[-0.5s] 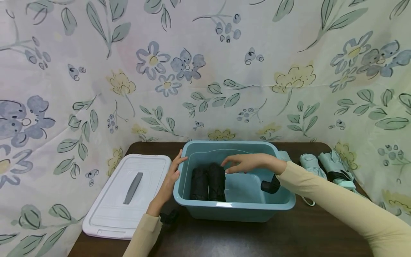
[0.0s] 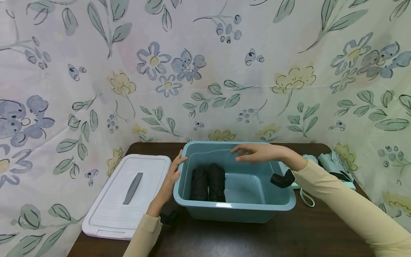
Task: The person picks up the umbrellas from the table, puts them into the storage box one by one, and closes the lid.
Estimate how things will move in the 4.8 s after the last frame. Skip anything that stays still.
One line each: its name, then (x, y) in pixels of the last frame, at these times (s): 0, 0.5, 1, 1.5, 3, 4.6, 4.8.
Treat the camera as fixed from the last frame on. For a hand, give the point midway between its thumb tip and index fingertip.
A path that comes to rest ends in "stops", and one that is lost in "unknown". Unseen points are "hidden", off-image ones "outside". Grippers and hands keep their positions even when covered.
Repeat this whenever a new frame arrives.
right hand: (233, 157) (242, 153) (263, 145) (276, 145) (280, 161) unknown

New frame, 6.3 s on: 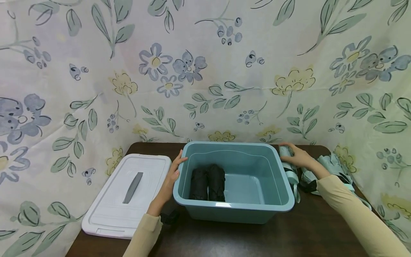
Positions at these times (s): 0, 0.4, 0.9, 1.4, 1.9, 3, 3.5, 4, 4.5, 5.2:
mint folded umbrella with black band: (288, 164) (291, 159) (291, 157) (289, 154) (282, 152) (254, 164) (244, 169) (237, 176) (233, 179) (231, 184)
right hand: (281, 151) (285, 146) (284, 142) (282, 137) (276, 135) (246, 147) (236, 155) (229, 161) (225, 166) (222, 174)

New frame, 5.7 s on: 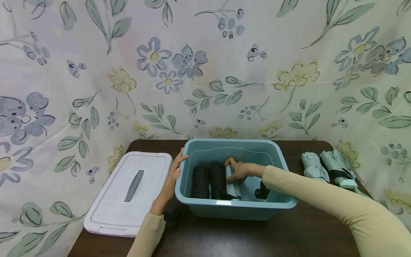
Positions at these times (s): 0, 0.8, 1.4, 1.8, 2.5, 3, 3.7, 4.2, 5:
right hand: (226, 174) (225, 173) (228, 169) (235, 164) (250, 153) (272, 144) (290, 149) (298, 154) (305, 161)

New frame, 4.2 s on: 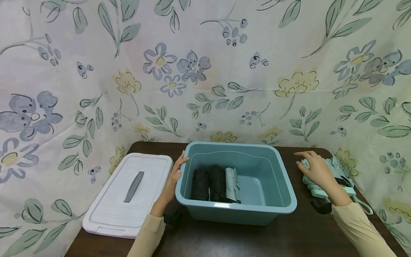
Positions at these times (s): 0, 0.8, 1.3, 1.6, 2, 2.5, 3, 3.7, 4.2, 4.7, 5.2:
mint folded umbrella: (314, 178) (314, 178) (315, 177) (315, 177) (315, 176) (311, 175) (303, 172) (302, 166) (308, 163) (306, 163) (287, 166)
right hand: (298, 159) (304, 167) (304, 171) (304, 172) (306, 171) (301, 167) (294, 160) (290, 151) (291, 144) (284, 141) (271, 145)

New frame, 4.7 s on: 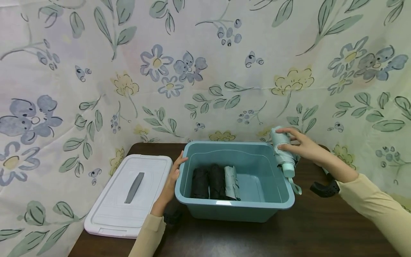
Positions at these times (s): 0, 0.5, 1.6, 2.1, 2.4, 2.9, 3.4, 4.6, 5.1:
mint folded umbrella: (283, 151) (271, 155) (253, 169) (246, 178) (247, 181) (246, 183) stops
right hand: (280, 138) (267, 142) (246, 155) (240, 165) (238, 169) (238, 173) (239, 178) (238, 171) (247, 161)

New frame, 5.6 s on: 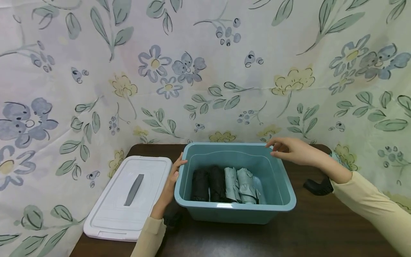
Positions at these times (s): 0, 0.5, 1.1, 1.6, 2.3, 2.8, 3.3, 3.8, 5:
mint folded umbrella with black band: (336, 161) (336, 161) (336, 161) (336, 161) (334, 171) (334, 171) (331, 168) (324, 161) (305, 154)
right hand: (270, 151) (294, 147) (320, 157) (329, 164) (327, 165) (326, 164) (322, 163) (316, 157) (299, 147)

